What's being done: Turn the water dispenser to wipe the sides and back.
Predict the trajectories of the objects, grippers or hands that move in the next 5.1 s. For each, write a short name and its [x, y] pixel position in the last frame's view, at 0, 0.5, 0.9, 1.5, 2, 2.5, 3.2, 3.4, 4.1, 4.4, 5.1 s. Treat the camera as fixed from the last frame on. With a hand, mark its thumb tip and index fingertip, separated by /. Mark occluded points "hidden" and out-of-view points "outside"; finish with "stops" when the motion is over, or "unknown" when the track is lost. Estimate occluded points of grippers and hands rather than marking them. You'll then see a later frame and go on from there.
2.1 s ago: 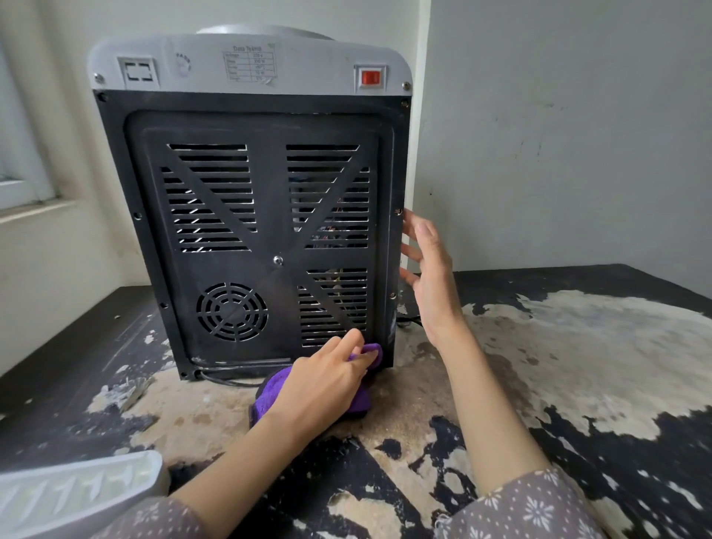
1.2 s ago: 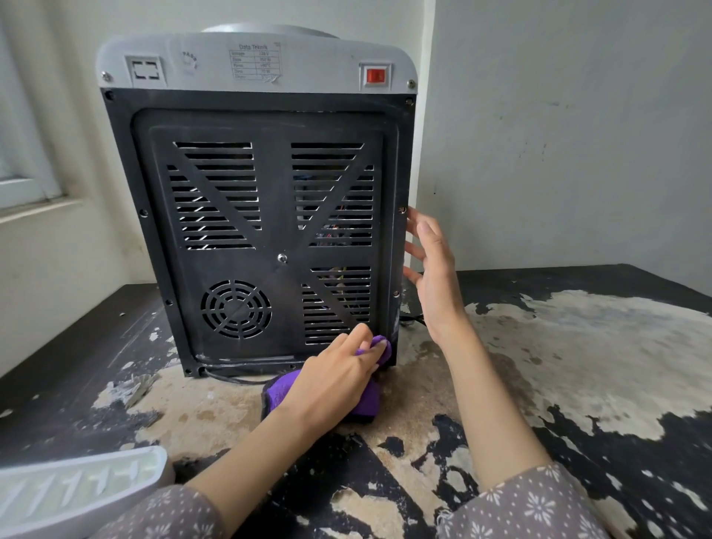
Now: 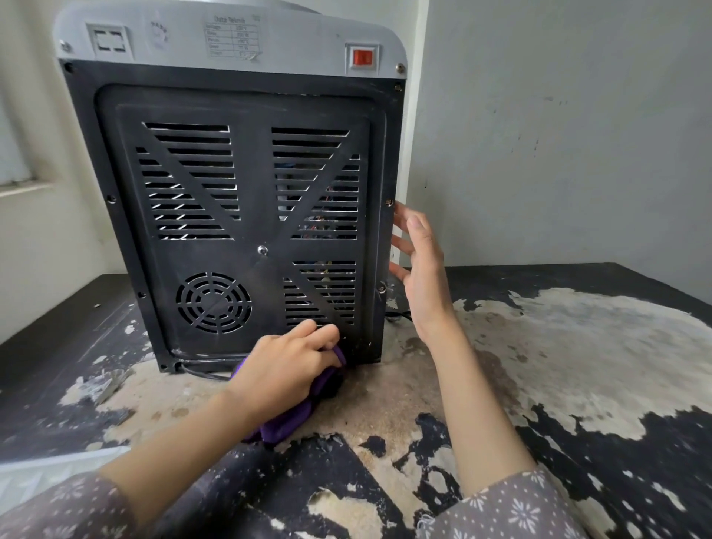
purple and gray cleaning cloth: [295, 400] [182, 412] [131, 383] [190, 336] [358, 221] [332, 219] [349, 271] [343, 265] [274, 269] [362, 285] [229, 281]
left hand: [311, 369]/[322, 377] [159, 375]/[171, 357] [93, 304]/[76, 299] [140, 307]/[123, 300] [155, 198]/[71, 132] [169, 211]/[116, 150] [161, 211]/[114, 152] [162, 211]/[114, 152] [165, 210]/[117, 153] stops
right hand: [407, 219]/[384, 206] [409, 221]/[409, 203] [115, 382]/[168, 353] [247, 222]/[238, 220] [397, 49]/[399, 12] [233, 137]/[248, 61] [375, 147]/[348, 101] [335, 141]/[314, 101] [299, 138]/[270, 89] [388, 166]/[383, 104] [213, 157]/[156, 94]

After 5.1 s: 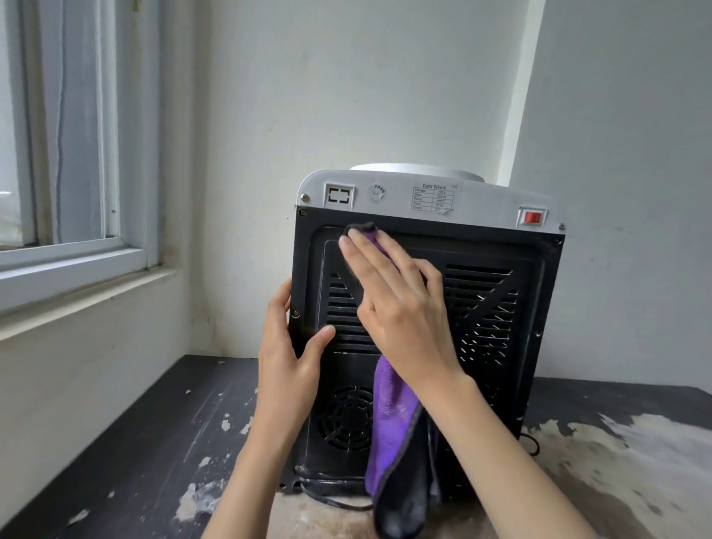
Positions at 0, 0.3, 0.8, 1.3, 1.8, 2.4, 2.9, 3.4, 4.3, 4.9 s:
purple and gray cleaning cloth: [398, 406] [453, 389] [392, 390] [367, 383] [366, 376] [363, 425] [364, 415] [374, 376] [381, 404] [454, 491]
left hand: [330, 327]/[303, 277] [338, 328]/[300, 270] [280, 306]/[302, 271] [270, 304]/[306, 269] [264, 295]/[304, 270] [253, 296]/[304, 274] [248, 295]/[301, 275] [247, 292]/[302, 272] [273, 285]/[291, 280] [418, 361]/[422, 361]
right hand: [386, 284]/[357, 235] [487, 268]/[509, 220] [357, 275]/[313, 241] [355, 266]/[317, 235] [364, 250]/[318, 252] [335, 325]/[304, 335] [323, 327]/[309, 346] [391, 275]/[335, 240] [402, 330]/[349, 303] [465, 368]/[489, 383]

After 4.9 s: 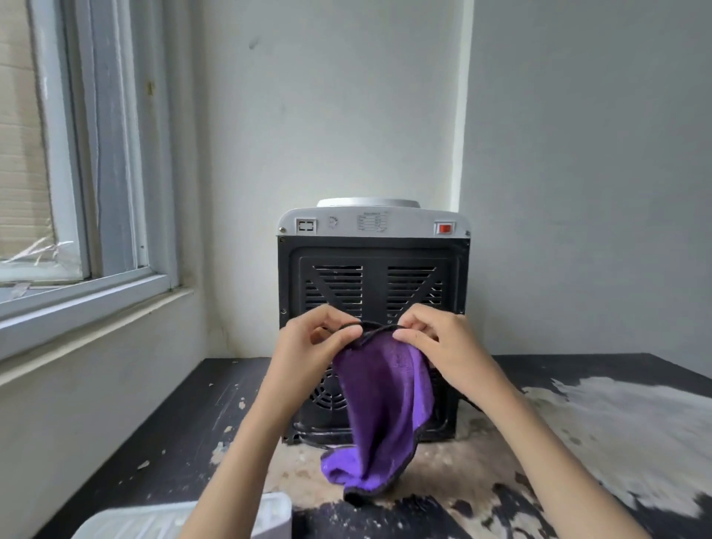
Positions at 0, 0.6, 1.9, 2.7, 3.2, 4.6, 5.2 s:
purple and gray cleaning cloth: [380, 406] [465, 349] [480, 350] [447, 354] [383, 338] [458, 358] [471, 372]
left hand: [358, 330]/[358, 330] [379, 320]/[363, 270] [367, 333]/[353, 288] [366, 335]/[354, 290] [344, 323]/[342, 288] [377, 328]/[360, 281] [377, 333]/[359, 284]
right hand: [391, 334]/[400, 339] [400, 299]/[397, 251] [485, 298]/[471, 261] [452, 289]/[442, 253] [349, 275]/[341, 253] [478, 290]/[455, 258] [471, 321]/[455, 271]

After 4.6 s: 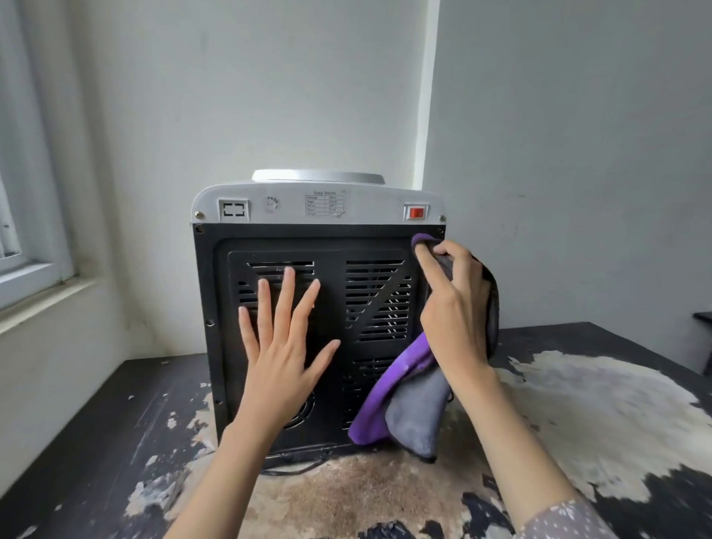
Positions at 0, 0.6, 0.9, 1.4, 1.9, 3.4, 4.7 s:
purple and gray cleaning cloth: [428, 367] [442, 382] [422, 404] [429, 391] [414, 402] [401, 395] [388, 399]
left hand: [334, 338]/[311, 279] [333, 342]/[310, 282] [333, 343]/[311, 284] [333, 344]/[311, 285] [326, 345]/[310, 289] [279, 303]/[272, 255] [277, 301]/[272, 256]
right hand: [452, 286]/[426, 248] [442, 320]/[425, 263] [434, 356]/[422, 293] [436, 314]/[428, 252] [406, 320]/[416, 271] [427, 321]/[395, 276] [390, 337]/[357, 285]

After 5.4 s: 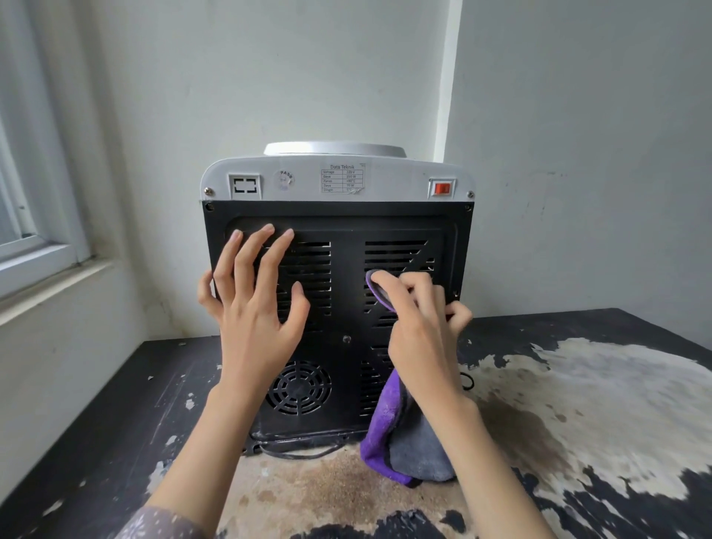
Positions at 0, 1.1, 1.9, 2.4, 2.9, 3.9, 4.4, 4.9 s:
purple and gray cleaning cloth: [406, 398] [403, 403] [420, 372] [399, 386] [416, 420] [419, 425] [423, 419] [432, 411]
right hand: [424, 333]/[382, 280] [418, 349]/[375, 291] [390, 285]/[433, 251] [393, 321]/[401, 269] [432, 347]/[416, 310] [419, 361]/[392, 321] [443, 328]/[420, 294] [453, 323]/[430, 289]

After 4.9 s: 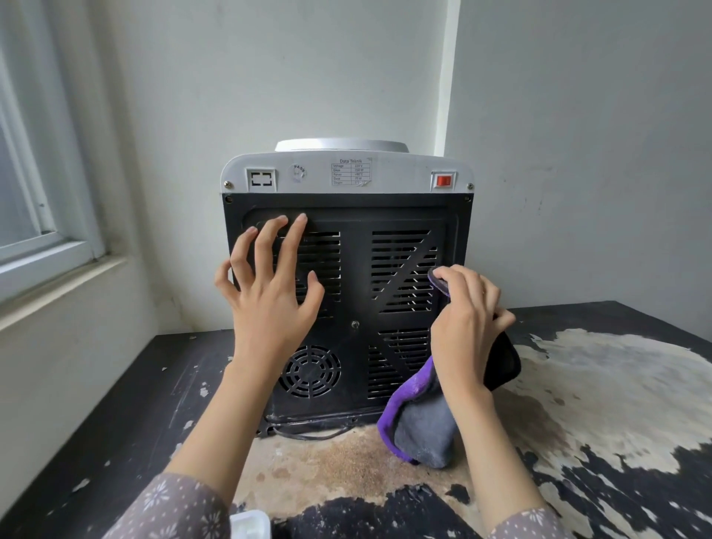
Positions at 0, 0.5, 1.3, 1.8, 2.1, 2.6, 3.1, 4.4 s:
purple and gray cleaning cloth: [436, 389] [416, 379] [402, 372] [410, 375] [412, 374] [409, 373] [427, 376] [371, 372]
left hand: [307, 273]/[297, 219] [309, 274]/[299, 220] [292, 274]/[299, 223] [292, 273]/[298, 222] [289, 276]/[299, 223] [289, 275]/[298, 222] [288, 275]/[299, 221] [247, 286]/[236, 266]
right hand: [454, 307]/[432, 276] [446, 300]/[449, 266] [403, 296]/[408, 282] [426, 294]/[435, 280] [439, 283]/[442, 268] [427, 281]/[423, 257] [456, 277]/[444, 250] [393, 266]/[384, 221]

